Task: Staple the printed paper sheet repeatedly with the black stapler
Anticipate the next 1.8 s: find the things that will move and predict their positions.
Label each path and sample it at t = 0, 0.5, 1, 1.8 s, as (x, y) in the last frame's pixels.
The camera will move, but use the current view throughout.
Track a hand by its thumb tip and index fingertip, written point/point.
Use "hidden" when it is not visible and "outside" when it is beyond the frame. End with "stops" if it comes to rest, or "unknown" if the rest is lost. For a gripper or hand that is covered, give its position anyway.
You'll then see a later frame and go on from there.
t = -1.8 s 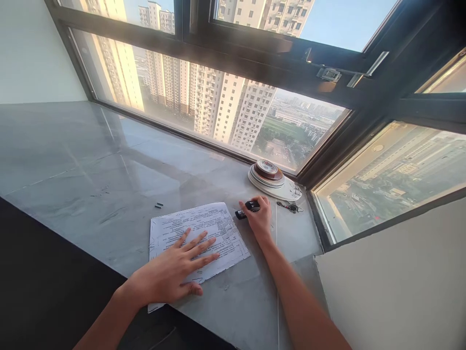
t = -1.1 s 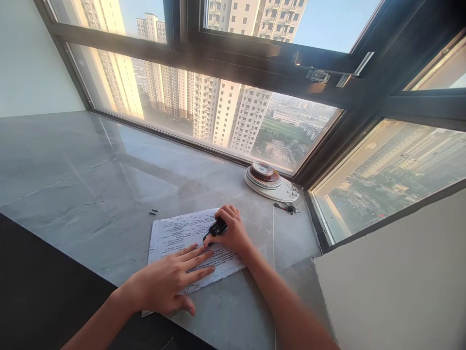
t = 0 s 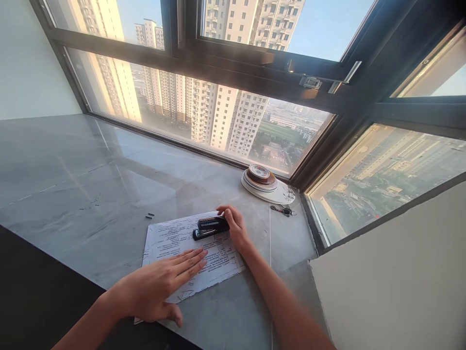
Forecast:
left hand: (182, 322)/(207, 264) (165, 282)/(172, 230) (146, 250)/(164, 218) (153, 223)/(180, 223)
right hand: (222, 213)/(216, 212) (227, 216)/(219, 219) (214, 223)/(212, 220) (214, 230)/(202, 230)

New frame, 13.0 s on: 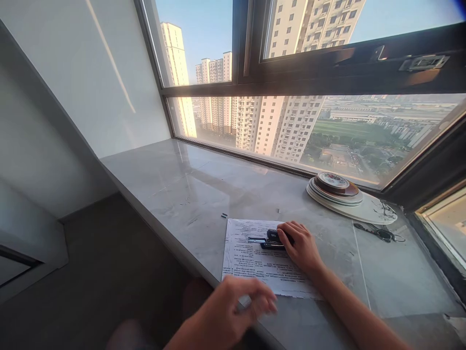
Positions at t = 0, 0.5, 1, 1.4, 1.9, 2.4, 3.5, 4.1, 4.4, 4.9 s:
small strip of staples: (224, 214) (224, 214) (242, 217) (253, 230) (255, 231) (256, 233) hidden hidden hidden hidden
left hand: (249, 266)/(262, 264) (221, 216)/(225, 214) (242, 219)/(241, 218) (250, 228)/(254, 230) (255, 231)/(256, 228) (256, 233)/(255, 232) (252, 234)/(253, 231) (261, 233)/(262, 233) (256, 217)/(262, 219) (266, 216)/(280, 215)
right hand: (278, 231)/(277, 234) (269, 240)/(271, 234) (269, 236)/(270, 228) (269, 236)/(271, 229) (269, 236)/(271, 230) (269, 236)/(271, 230) (269, 236)/(271, 230) (269, 237)/(270, 230) (268, 243)/(267, 230) (267, 242)/(265, 229)

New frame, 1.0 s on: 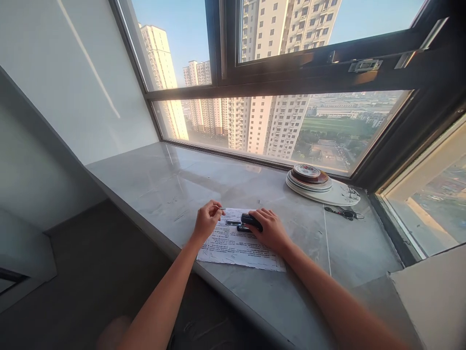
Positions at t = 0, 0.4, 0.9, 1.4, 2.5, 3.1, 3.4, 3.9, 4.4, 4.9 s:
small strip of staples: (221, 209) (232, 220) (233, 220) (235, 222) hidden hidden hidden hidden hidden hidden
left hand: (222, 211)/(222, 211) (230, 219)/(234, 220) (234, 221)/(236, 218) (236, 223)/(236, 222) (232, 224)/(234, 222) (242, 223)/(243, 224) (236, 209)/(242, 210) (247, 208)/(260, 206) (253, 200)/(259, 196) (223, 208)/(230, 205)

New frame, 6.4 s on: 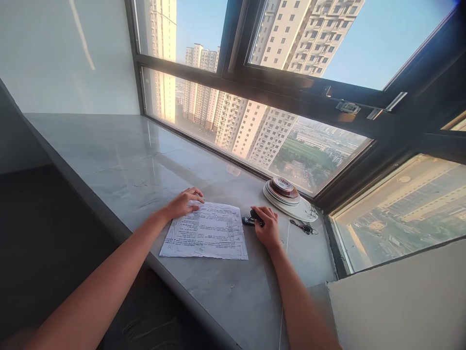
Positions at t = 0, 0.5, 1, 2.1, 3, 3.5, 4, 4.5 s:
black stapler: (253, 219) (254, 218) (250, 225) (249, 225) (263, 223) (258, 216) (215, 224) (223, 223)
left hand: (202, 208)/(206, 204) (203, 211)/(205, 207) (203, 210)/(205, 207) (201, 207)/(203, 205) (201, 208)/(204, 205) (203, 212)/(208, 210) (203, 209)/(209, 206) (204, 198)/(209, 196)
right hand: (258, 219)/(251, 208) (251, 217)/(247, 207) (252, 213)/(247, 222) (251, 213)/(250, 225) (242, 217)/(242, 223) (259, 215)/(262, 210) (214, 225)/(214, 213) (240, 221)/(226, 216)

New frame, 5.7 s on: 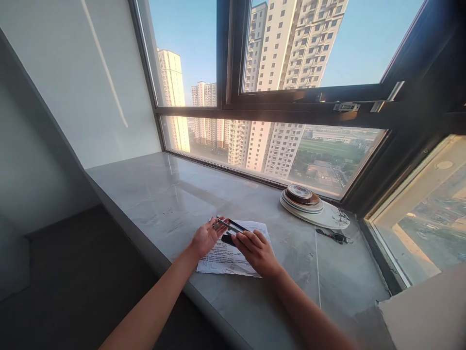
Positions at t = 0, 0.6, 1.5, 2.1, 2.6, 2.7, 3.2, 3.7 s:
black stapler: (234, 232) (245, 240) stops
small strip of staples: hidden (221, 215) (223, 218) (224, 219) (226, 222) (227, 223) (228, 233) hidden
left hand: (215, 217)/(222, 217) (247, 214)/(252, 210) (217, 218)/(222, 218) (225, 222)/(227, 221) (226, 224)/(230, 222) (226, 226)/(231, 222) (229, 233)/(231, 231) (230, 236)/(233, 235)
right hand: (242, 243)/(230, 238) (245, 247)/(244, 240) stops

